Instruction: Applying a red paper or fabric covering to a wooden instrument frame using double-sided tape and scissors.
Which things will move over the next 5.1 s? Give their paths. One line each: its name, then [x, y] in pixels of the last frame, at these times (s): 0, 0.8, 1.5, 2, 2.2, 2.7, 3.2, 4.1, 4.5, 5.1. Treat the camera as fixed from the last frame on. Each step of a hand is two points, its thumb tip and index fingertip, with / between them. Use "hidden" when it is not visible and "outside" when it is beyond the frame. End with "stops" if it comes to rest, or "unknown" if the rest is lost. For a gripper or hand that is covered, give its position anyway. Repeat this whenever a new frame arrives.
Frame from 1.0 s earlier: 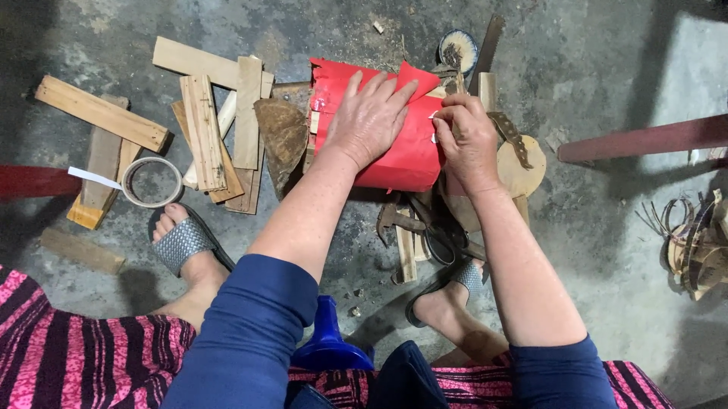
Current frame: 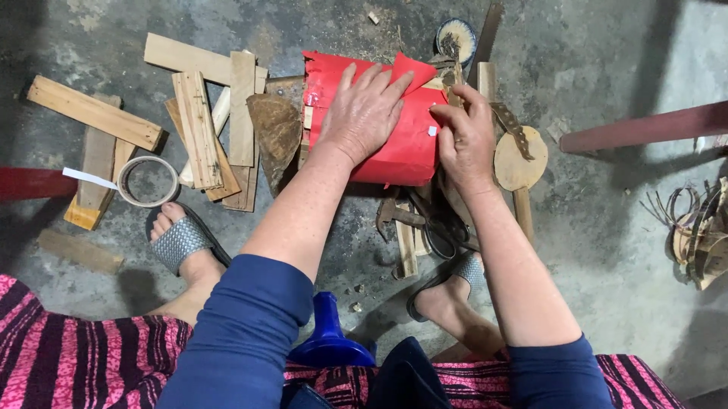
right hand: [452, 125]/[433, 108] [447, 134]/[435, 103] [433, 100]/[429, 98] [428, 95]/[443, 99] [431, 99]/[440, 95] [431, 102]/[429, 100] [432, 107]/[433, 106] [431, 108]/[431, 102] [431, 106]/[431, 102] [437, 102]/[431, 100]

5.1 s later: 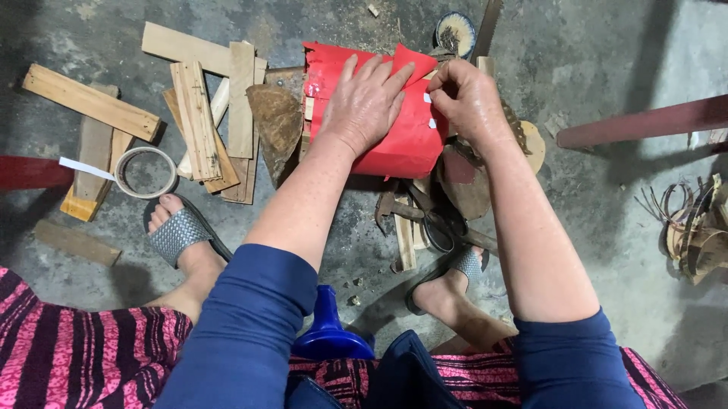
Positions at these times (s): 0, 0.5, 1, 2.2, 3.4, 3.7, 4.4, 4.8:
right hand: [439, 93]/[434, 91] [432, 100]/[436, 105] [436, 98]/[430, 102] [439, 110]/[440, 95] stops

